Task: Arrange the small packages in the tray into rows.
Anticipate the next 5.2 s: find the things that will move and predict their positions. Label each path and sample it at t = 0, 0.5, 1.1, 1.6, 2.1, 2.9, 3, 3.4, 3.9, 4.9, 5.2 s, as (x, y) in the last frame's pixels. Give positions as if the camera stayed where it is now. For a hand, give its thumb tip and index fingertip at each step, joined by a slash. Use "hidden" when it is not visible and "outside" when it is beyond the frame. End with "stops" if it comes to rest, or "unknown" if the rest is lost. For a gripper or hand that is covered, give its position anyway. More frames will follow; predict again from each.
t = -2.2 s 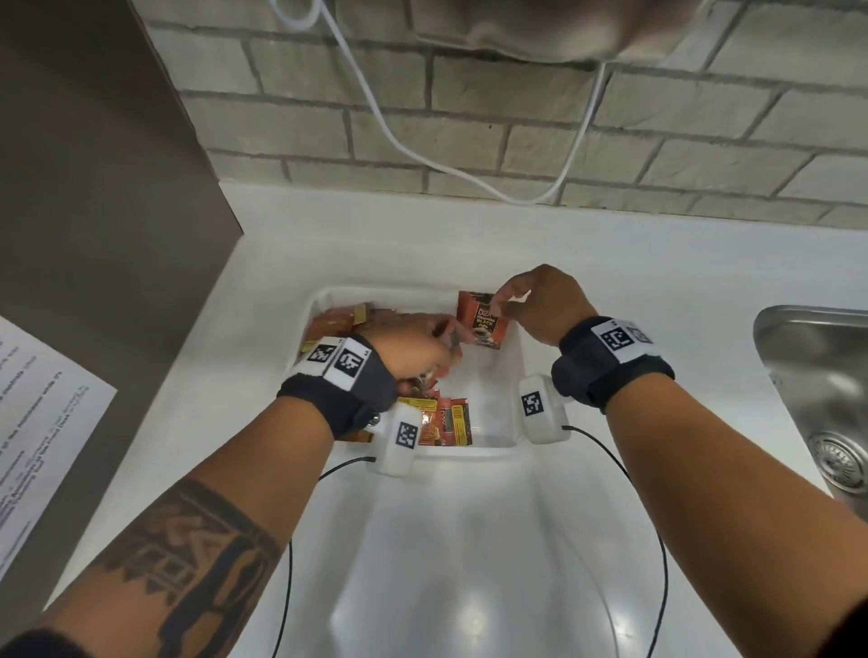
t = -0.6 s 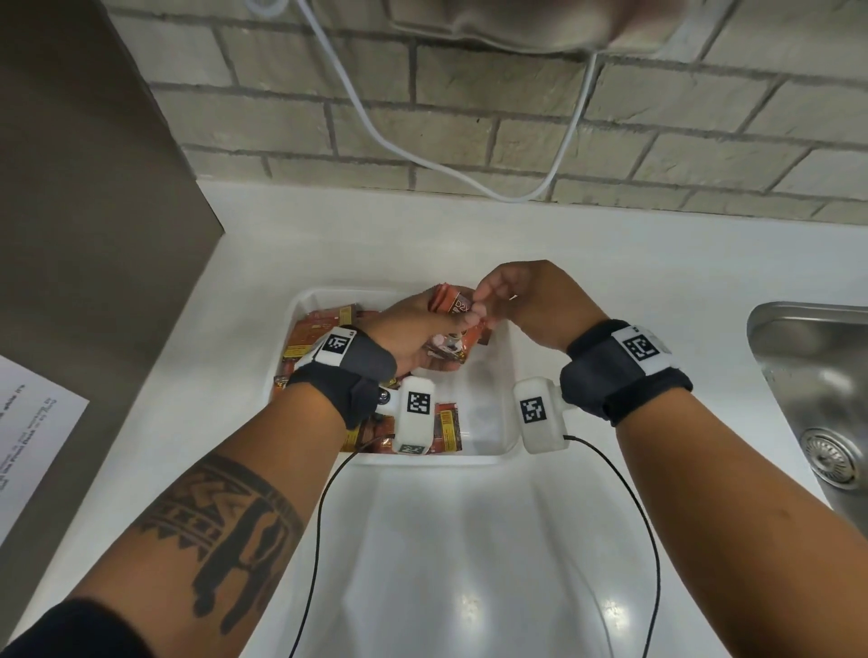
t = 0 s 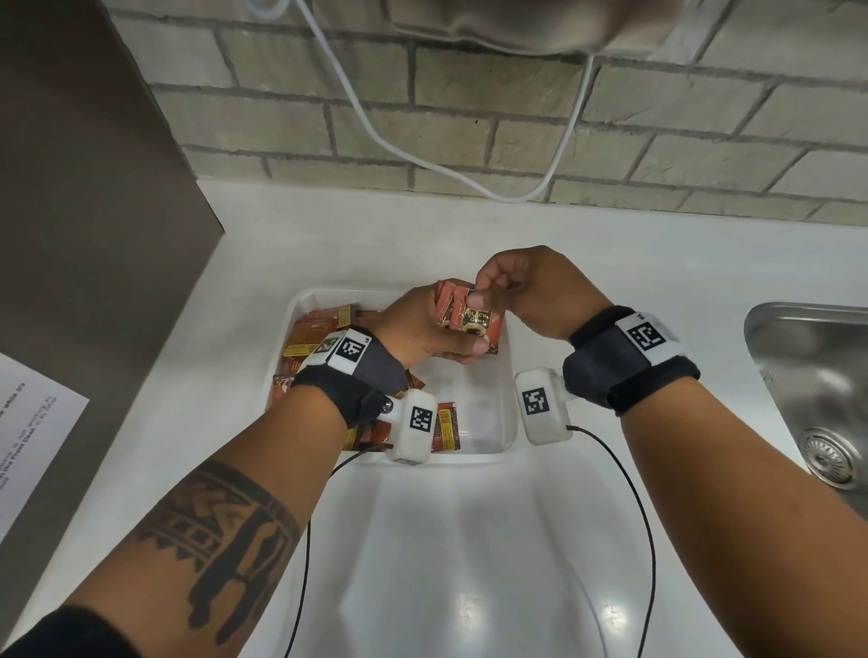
small bunch of orange coffee sachets: (450, 307) (418, 304) (457, 369) (455, 367) (457, 334) (443, 302) (430, 298) (422, 308) (442, 378) stops
orange coffee sachet: hidden hidden hidden hidden hidden (471, 306) (476, 302) (472, 331) stops
left hand: (483, 349)/(485, 315) (456, 316)/(439, 325) (482, 359)/(460, 370) (493, 357)/(463, 370) (480, 351)/(483, 343) (480, 333)/(480, 305) (461, 324)/(460, 295) (446, 325)/(460, 316) (464, 373)/(455, 378) (470, 363)/(462, 365) (473, 364)/(462, 370)
right hand: (470, 299)/(479, 297) (495, 290)/(492, 292) (487, 308)/(479, 310) (485, 309)/(477, 302) (474, 321)/(481, 310) (480, 287)/(483, 288) (491, 276)/(493, 278) (487, 307)/(480, 314) (487, 310)/(477, 313) (484, 317)/(480, 303) (487, 305)/(477, 303)

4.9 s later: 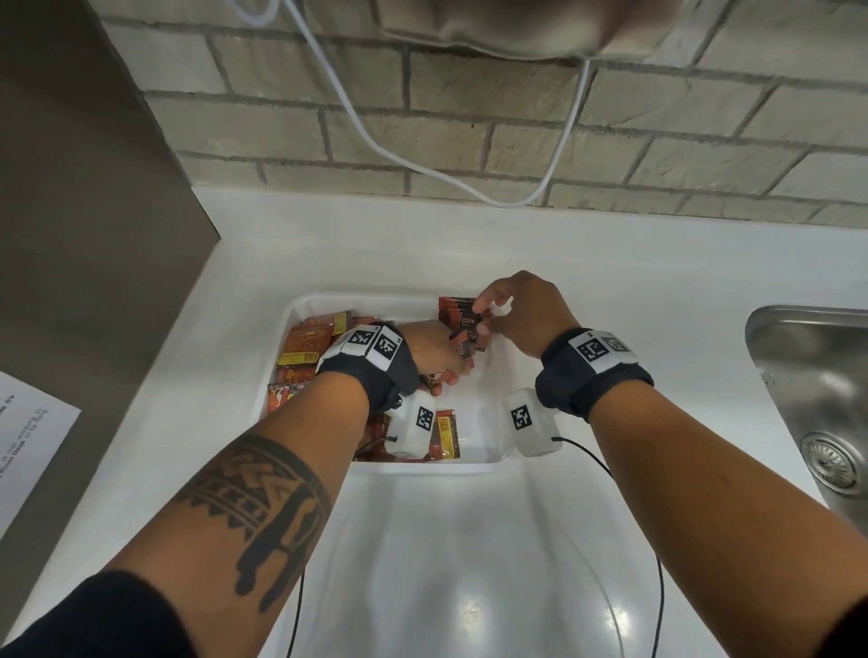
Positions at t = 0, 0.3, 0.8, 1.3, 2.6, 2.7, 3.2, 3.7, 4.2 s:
small bunch of orange coffee sachets: (438, 379) (440, 380) (440, 376) (442, 305) (457, 380) (457, 380) (454, 378) (455, 340) (446, 318)
left hand: (467, 370)/(460, 371) (470, 371)/(459, 377) (467, 370)/(466, 370) (473, 331)/(487, 315) (479, 370)/(454, 384) (477, 371)/(457, 384) (484, 365)/(459, 380) (479, 350)/(482, 351) (475, 351)/(481, 337)
right hand: (481, 324)/(477, 310) (484, 311)/(474, 310) (486, 306)/(481, 305) (479, 307)/(488, 309) (484, 319)/(473, 326) (482, 320)/(472, 322) (481, 323)/(475, 317) (475, 319)/(481, 318) (479, 309)/(481, 308)

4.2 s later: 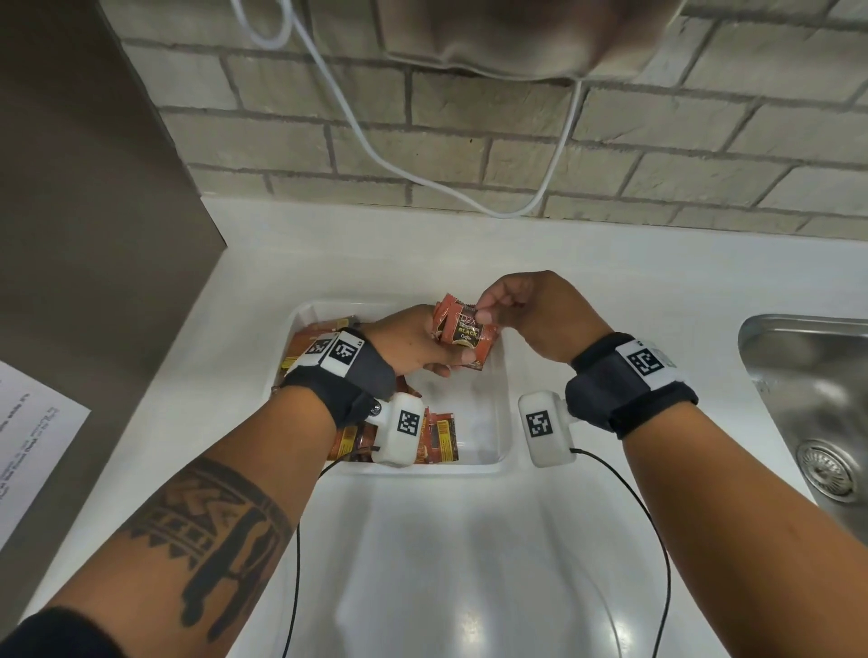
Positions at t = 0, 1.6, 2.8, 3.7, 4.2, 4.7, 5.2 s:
small bunch of orange coffee sachets: (445, 323) hidden hidden (442, 313) (421, 320) hidden hidden
orange coffee sachet: hidden hidden hidden (464, 316) (475, 330) (469, 340) (472, 340)
left hand: (473, 355)/(479, 341) (441, 373)/(452, 359) (450, 376)/(454, 376) (472, 349)/(476, 337) (463, 347)/(432, 348) (475, 395)/(473, 376) (476, 386)/(462, 377)
right hand: (477, 315)/(479, 313) (486, 331)/(479, 336) (487, 336)/(483, 327) (482, 311)/(481, 309) (498, 311)/(493, 315) (492, 331)/(480, 340) (488, 331)/(477, 334)

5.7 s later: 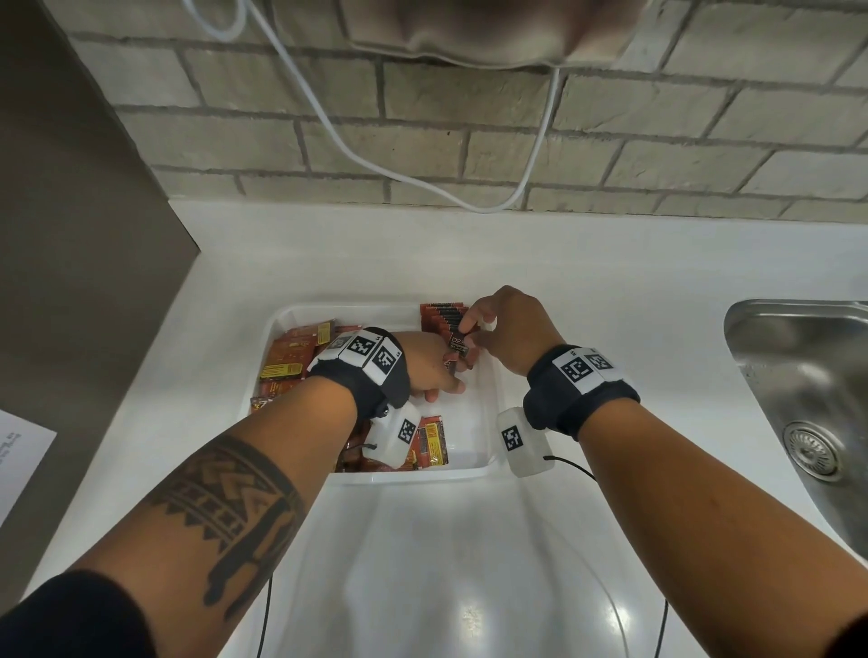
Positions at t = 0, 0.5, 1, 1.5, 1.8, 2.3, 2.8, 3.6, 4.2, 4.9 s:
orange coffee sachet: hidden (443, 346) (450, 340) (457, 347) (460, 347) (459, 347) (462, 348) (452, 349) stops
stack of orange and yellow sachets: hidden hidden hidden hidden hidden hidden hidden (396, 442) (389, 441) (429, 417)
left hand: (465, 384)/(452, 377) (435, 374)/(447, 370) (454, 380)/(445, 357) (443, 382)/(440, 380) (450, 386)/(447, 379) (464, 382)/(462, 369) (465, 387)/(454, 379) (361, 342)/(370, 347) (359, 379)/(375, 373) (369, 395)/(387, 393)
right hand: (470, 334)/(463, 328) (457, 333)/(458, 326) (457, 323)/(461, 323) (469, 338)/(462, 343) (471, 339)/(465, 343) (467, 335)/(461, 334) (464, 343)/(464, 335) (435, 372)/(442, 388) (388, 438)/(405, 430) (420, 403)/(433, 400)

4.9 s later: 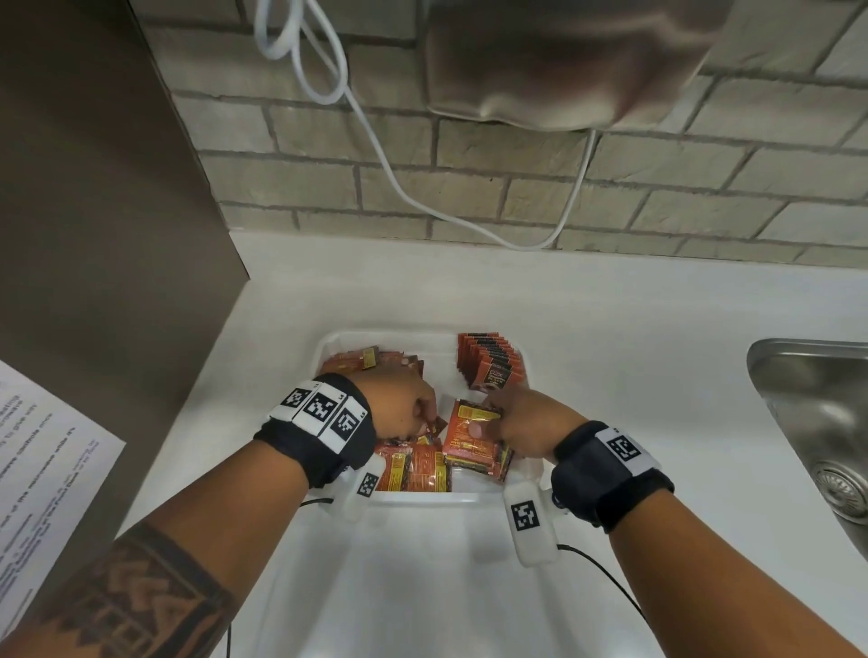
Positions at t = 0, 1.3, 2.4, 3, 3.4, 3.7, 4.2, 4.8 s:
stack of orange and yellow sachets: (476, 440) (446, 364) (402, 351) (408, 353) (393, 361) (396, 380) (404, 369) (402, 370)
orange coffee sachet: hidden hidden (425, 465) (442, 437) (463, 407) (437, 377) hidden hidden
left hand: (418, 417)/(432, 416) (441, 323)/(462, 345) (397, 344)/(416, 325) (403, 346)/(420, 327) (389, 362)/(402, 336) (411, 369)/(428, 347) (412, 367)/(411, 344) (411, 368)/(411, 342)
right hand: (465, 426)/(475, 424) (454, 347)/(450, 352) (439, 443)/(441, 442) (439, 413)/(454, 429) (466, 380)/(473, 397) (448, 355)/(444, 355) (460, 362)/(468, 378) (472, 450)/(470, 426)

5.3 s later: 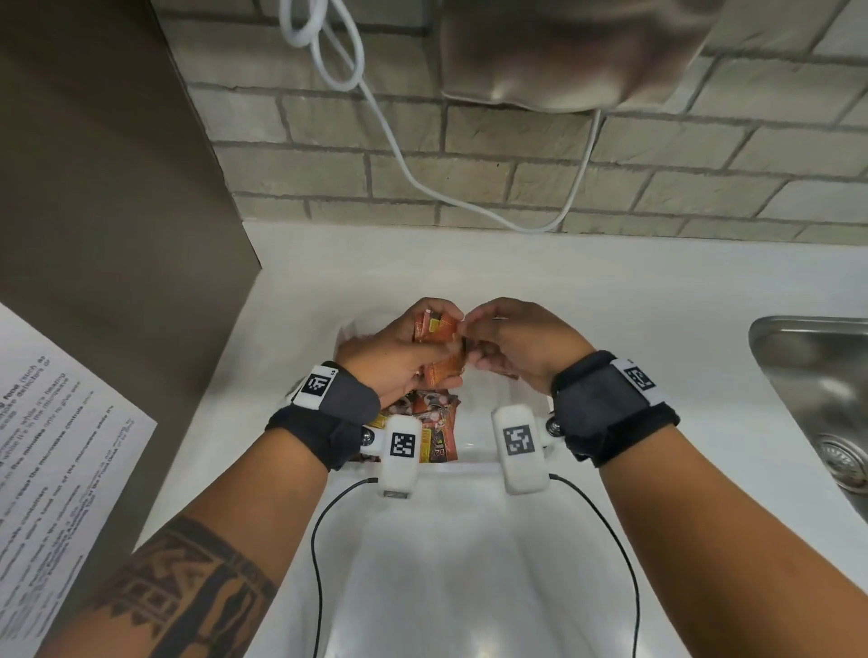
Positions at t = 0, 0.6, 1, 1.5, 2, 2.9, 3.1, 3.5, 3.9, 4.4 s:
stack of orange and yellow sachets: (437, 345) (457, 339) (431, 328) (412, 329) (407, 327) (422, 311) (430, 317) (421, 316) (408, 320) (406, 316)
orange coffee sachet: (461, 346) (513, 325) (472, 321) (451, 316) (457, 330) (459, 345) (456, 370) (463, 328) (453, 306) (449, 317)
left hand: (459, 350)/(463, 321) (481, 331)/(471, 307) (447, 316)/(430, 299) (431, 306)/(428, 301) (440, 329)/(427, 303) (452, 330)/(439, 300) (456, 347)/(451, 312) (446, 309)/(429, 289) (414, 283)/(428, 287) (435, 300)/(432, 282)
right hand: (457, 326)/(463, 324) (480, 316)/(487, 317) (460, 315)/(474, 311) (473, 327)/(472, 321) (486, 309)/(466, 299) (449, 362)/(444, 349) (448, 367)/(443, 355) (453, 334)/(450, 327) (461, 321)/(465, 294) (478, 300)/(467, 291)

